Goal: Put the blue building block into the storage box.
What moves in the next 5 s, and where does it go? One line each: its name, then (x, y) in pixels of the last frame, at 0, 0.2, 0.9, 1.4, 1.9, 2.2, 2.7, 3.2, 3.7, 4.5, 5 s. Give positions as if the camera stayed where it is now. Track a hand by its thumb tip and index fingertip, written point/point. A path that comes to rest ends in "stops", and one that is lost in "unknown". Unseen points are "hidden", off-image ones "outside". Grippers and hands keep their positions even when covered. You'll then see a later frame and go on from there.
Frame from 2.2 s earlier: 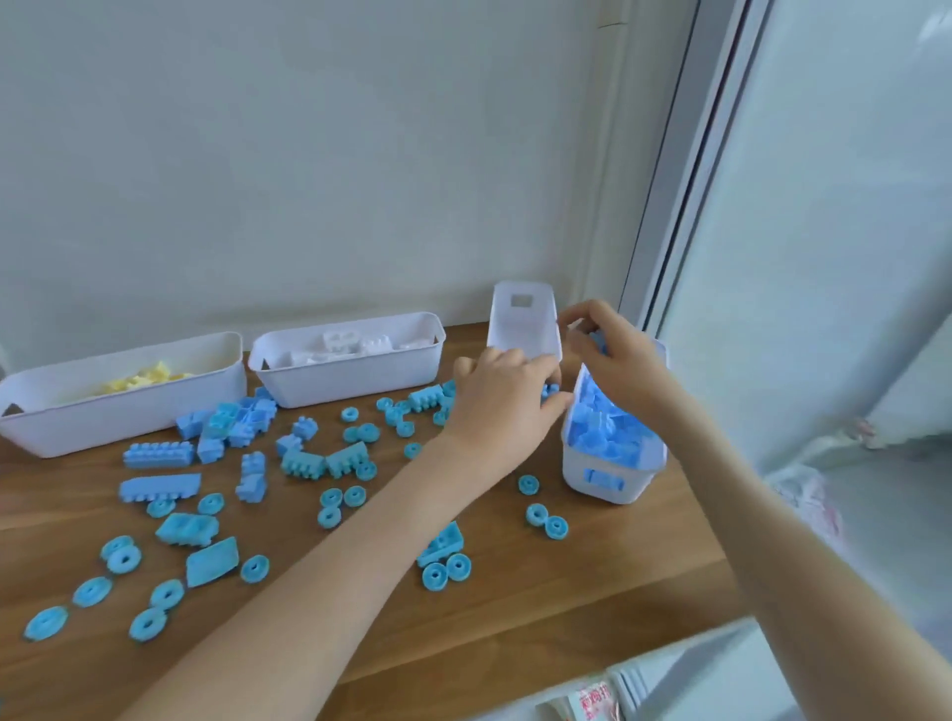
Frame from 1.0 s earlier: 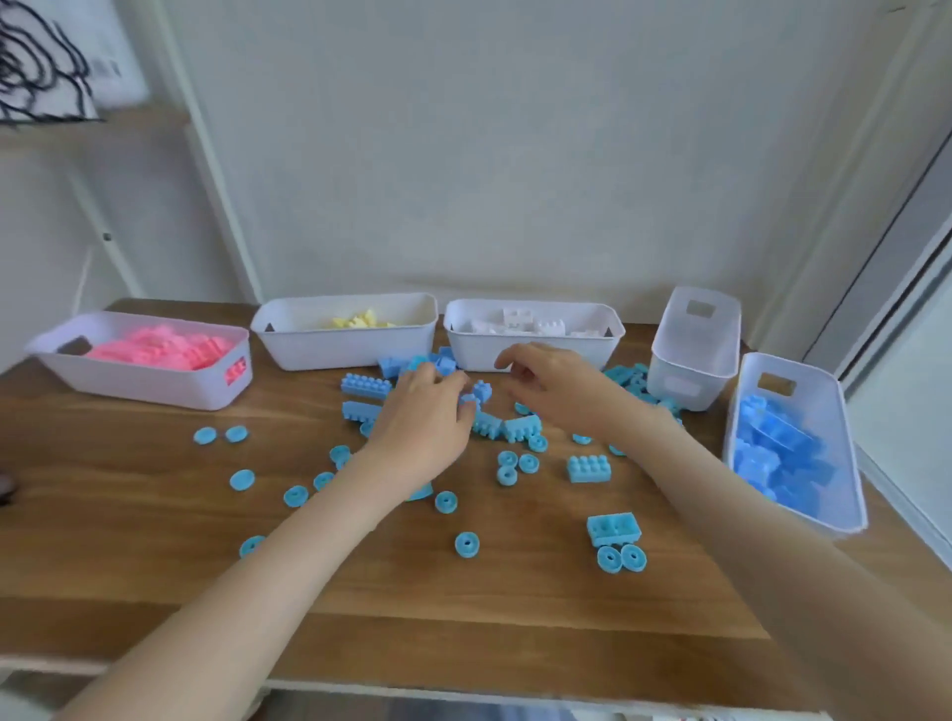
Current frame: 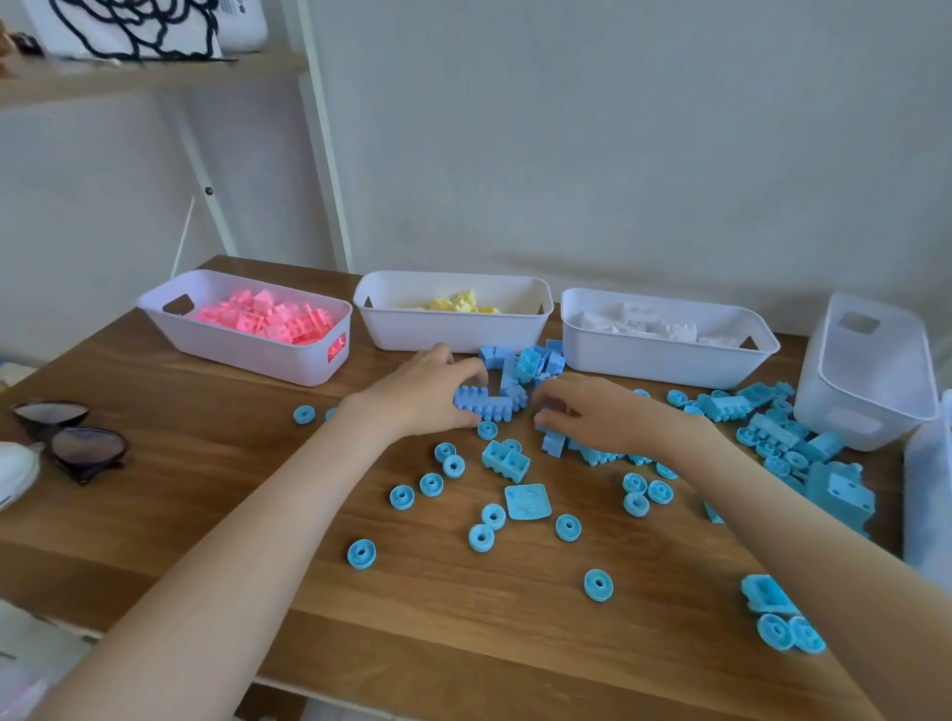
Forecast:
long blue bricks: (483, 403) (472, 404) (563, 379) (647, 406) outside outside hidden hidden hidden hidden hidden
few small blue bricks: (553, 439) (557, 440) (613, 404) (705, 422) outside hidden hidden hidden hidden hidden hidden
clump of small blue bricks: (550, 366) (550, 366) (550, 366) (550, 366) (550, 366) (550, 366) (550, 366) (550, 366) (550, 366) (542, 374) (554, 394)
left hand: (484, 411)/(491, 378) (472, 417)/(472, 385) (575, 393)/(548, 356) (665, 420)/(640, 387) outside outside (849, 456)/(832, 417) (534, 423)/(548, 383) (496, 400)/(476, 365) (508, 384)/(498, 373) (503, 375)/(491, 357)
right hand: (534, 412)/(527, 409) (535, 415)/(528, 415) (584, 408)/(578, 382) (669, 426)/(662, 408) outside outside (919, 429)/(886, 371) (632, 483)/(623, 458) (582, 410)/(578, 405) (540, 380)/(537, 331) (537, 403)/(545, 368)

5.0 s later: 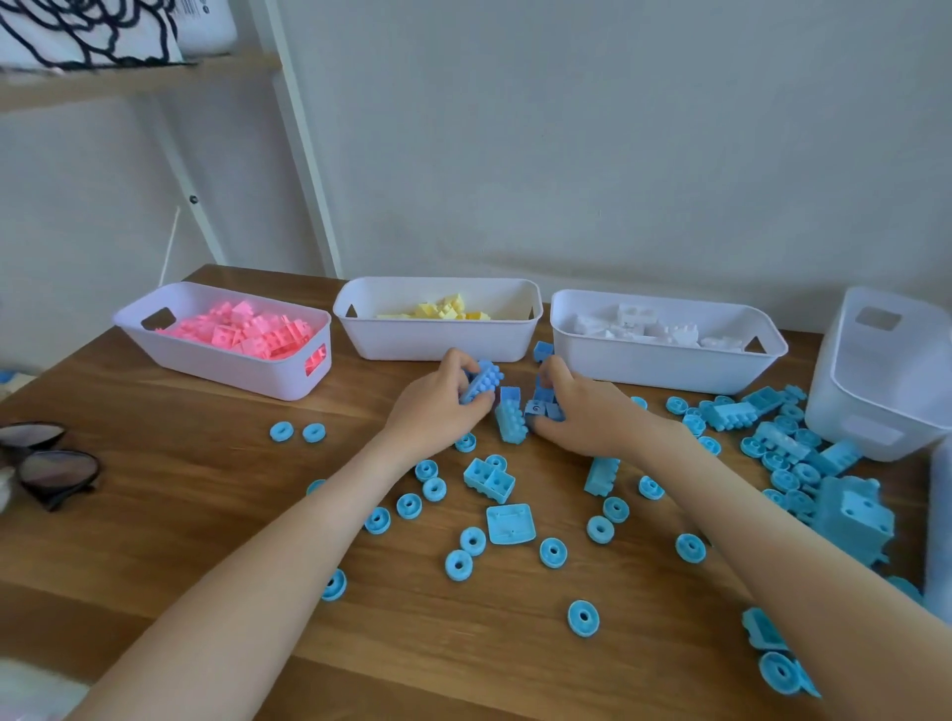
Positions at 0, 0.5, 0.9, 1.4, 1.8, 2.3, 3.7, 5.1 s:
blue studded brick: (480, 382) (469, 370) (483, 369) (713, 361) outside outside hidden hidden
clump of small blue bricks: (544, 403) (544, 416) (556, 404) (872, 359) outside hidden hidden hidden
small blue brick: hidden hidden (550, 388) (550, 388) (550, 388) (550, 388) (550, 388) (539, 355)
left hand: (490, 385)/(478, 366) (461, 345)/(470, 366) (472, 347)/(470, 383) (715, 331)/(695, 367) outside outside (460, 403)/(493, 348) (497, 390)/(490, 379)
right hand: (526, 414)/(534, 376) (525, 420)/(527, 398) (546, 402)/(540, 396) (878, 362)/(864, 367) outside outside (552, 386)/(527, 348) (529, 363)/(539, 354)

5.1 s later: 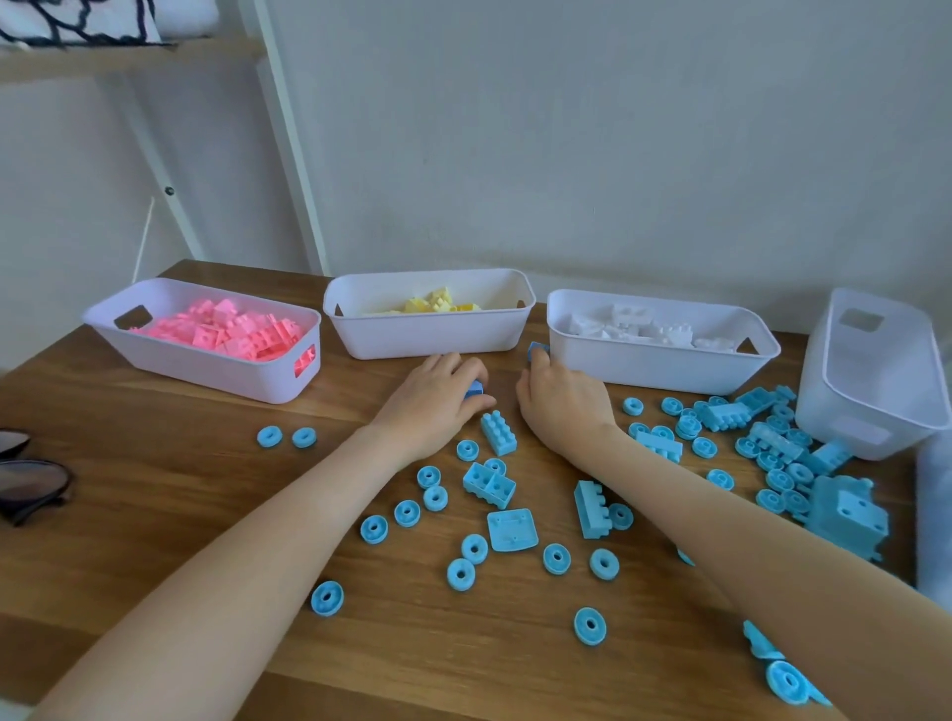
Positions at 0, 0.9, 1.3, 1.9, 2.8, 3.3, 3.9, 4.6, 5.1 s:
white storage box for teal pieces: (875, 373) (875, 373) (875, 373) (875, 373) outside (626, 352) (122, 586) outside outside
left hand: (493, 393)/(486, 381) (638, 372)/(628, 365) outside outside (860, 371)/(886, 373) (604, 449)/(630, 434) (286, 547)/(243, 519) (286, 522)/(270, 477) (256, 395)/(244, 407)
right hand: (526, 365)/(535, 356) (673, 378)/(681, 378) outside outside (900, 385)/(877, 360) (677, 410)/(639, 328) (297, 579)/(322, 416) (320, 550)/(326, 512) (361, 416)/(370, 418)

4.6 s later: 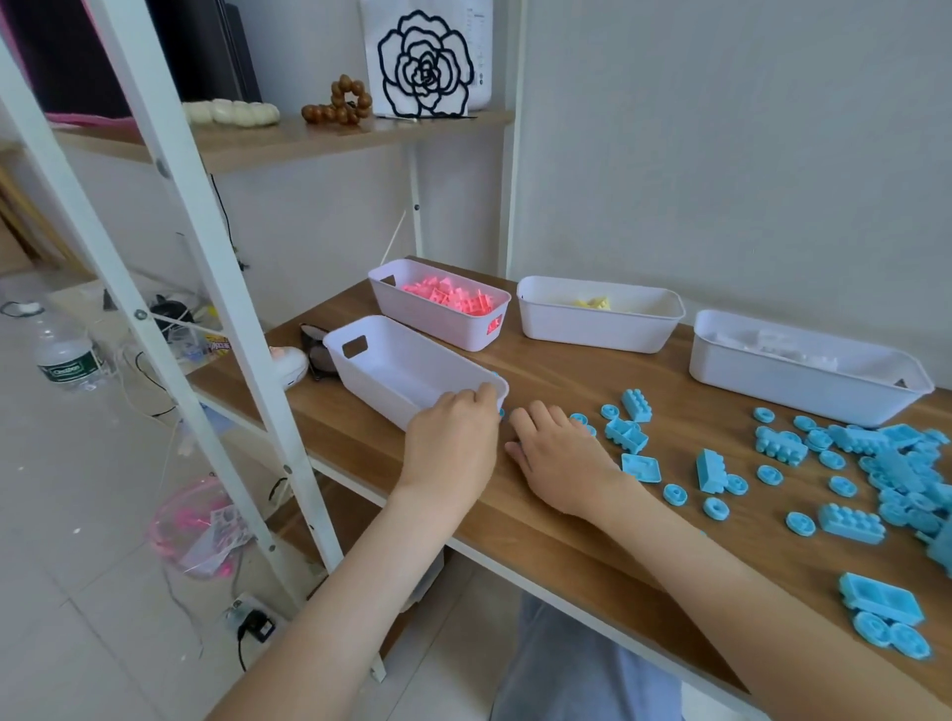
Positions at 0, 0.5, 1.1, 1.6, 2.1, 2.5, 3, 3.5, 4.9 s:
white storage box for teal pieces: (409, 375) (447, 361) (447, 361) (447, 361) (447, 361) (447, 361) (447, 361) (456, 376) (537, 364)
teal studded brick: (637, 406) (637, 406) (637, 406) (637, 406) (637, 406) (637, 406) (637, 406) (637, 406) (670, 420)
left hand: (501, 398)/(493, 373) (504, 316)/(490, 326) (431, 330)/(436, 328) (436, 331)/(448, 311) (474, 337)/(479, 331) (468, 344)/(475, 345) (440, 355)/(469, 332) (448, 353)/(469, 331) (652, 476)/(641, 430)
right hand: (505, 435)/(508, 418) (544, 358)/(551, 359) (479, 340)/(465, 325) (456, 403)/(452, 364) (537, 393)/(531, 368) (574, 395)/(564, 376) (474, 318)/(477, 333) (503, 397)/(492, 383) (661, 414)/(641, 405)

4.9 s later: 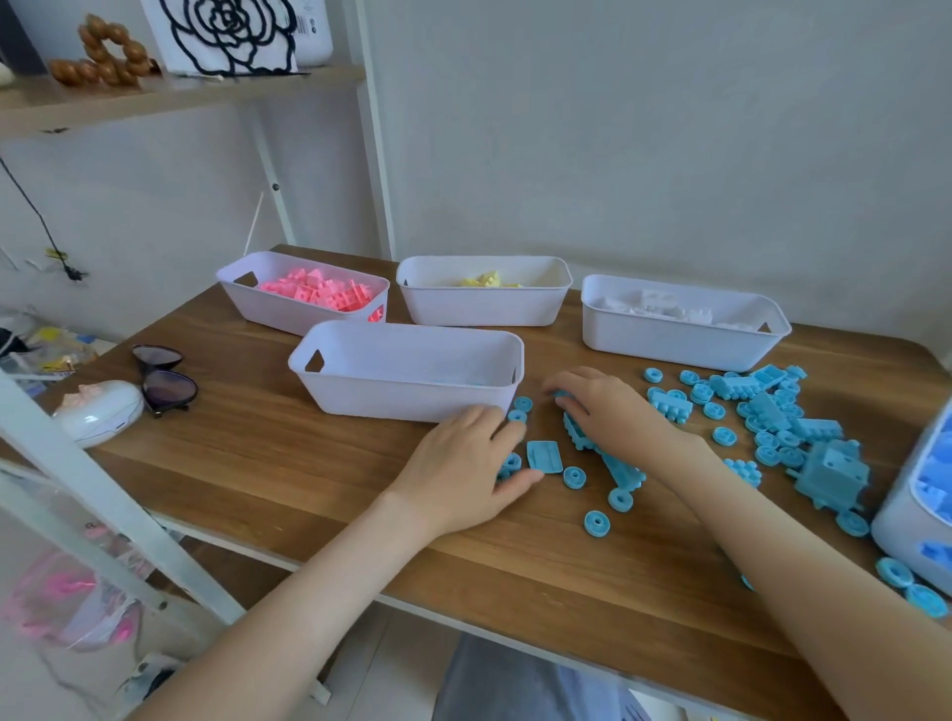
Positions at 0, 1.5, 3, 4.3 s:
teal studded brick: (565, 398) (483, 382) stops
handful of teal wheels: (510, 464) (518, 412) hidden hidden
left hand: (549, 465)/(536, 416) (522, 414)/(527, 391) (537, 387)/(522, 391) (435, 358)/(454, 356)
right hand: (557, 393)/(538, 385) (532, 440)/(530, 368) (555, 382)/(569, 382) (506, 351)/(504, 356)

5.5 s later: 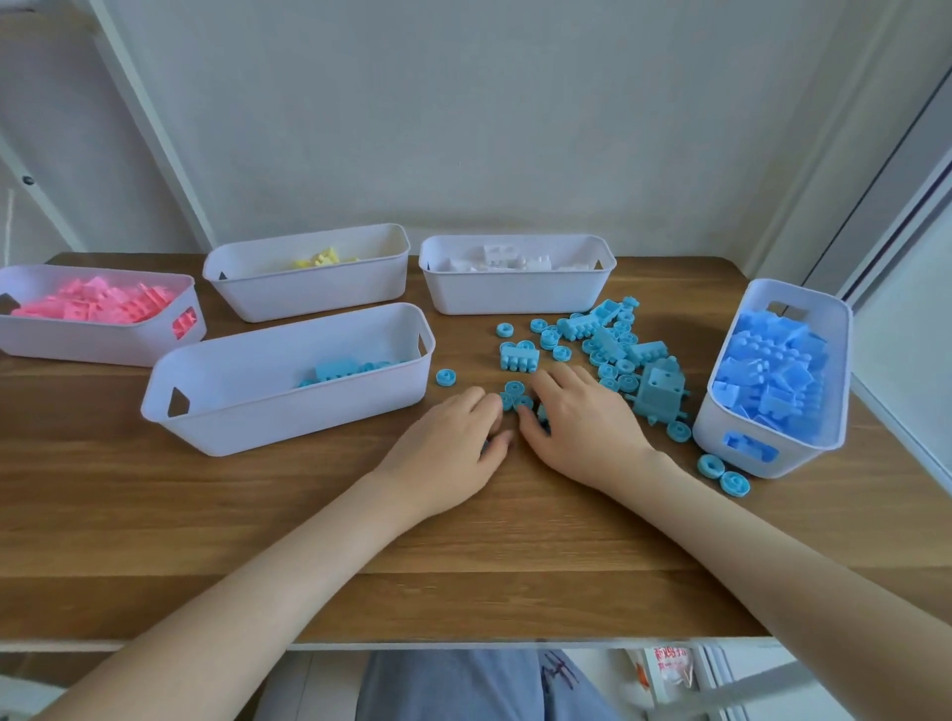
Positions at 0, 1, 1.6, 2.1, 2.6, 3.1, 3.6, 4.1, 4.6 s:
handful of teal wheels and pieces: (538, 412) (398, 275) (314, 366) hidden hidden hidden hidden hidden hidden
teal ridged brick: (519, 357) (519, 357) (519, 357) (506, 364) (492, 372) (501, 383) (477, 377) (479, 375) (488, 375)
left hand: (517, 429)/(498, 433) (283, 257)/(282, 308) (293, 329)/(294, 361) (502, 402)/(496, 366) (540, 410)/(507, 342) (518, 387)/(494, 382) (498, 375)/(476, 382) (498, 373)/(476, 384) (506, 396)/(481, 413)
right hand: (521, 407)/(536, 401) (371, 257)/(390, 274) (295, 321)/(319, 326) (504, 355)/(517, 300) (511, 371)/(510, 347) (521, 372)/(531, 378) (498, 388)/(514, 382) (497, 386)/(525, 392) (521, 396)/(537, 398)

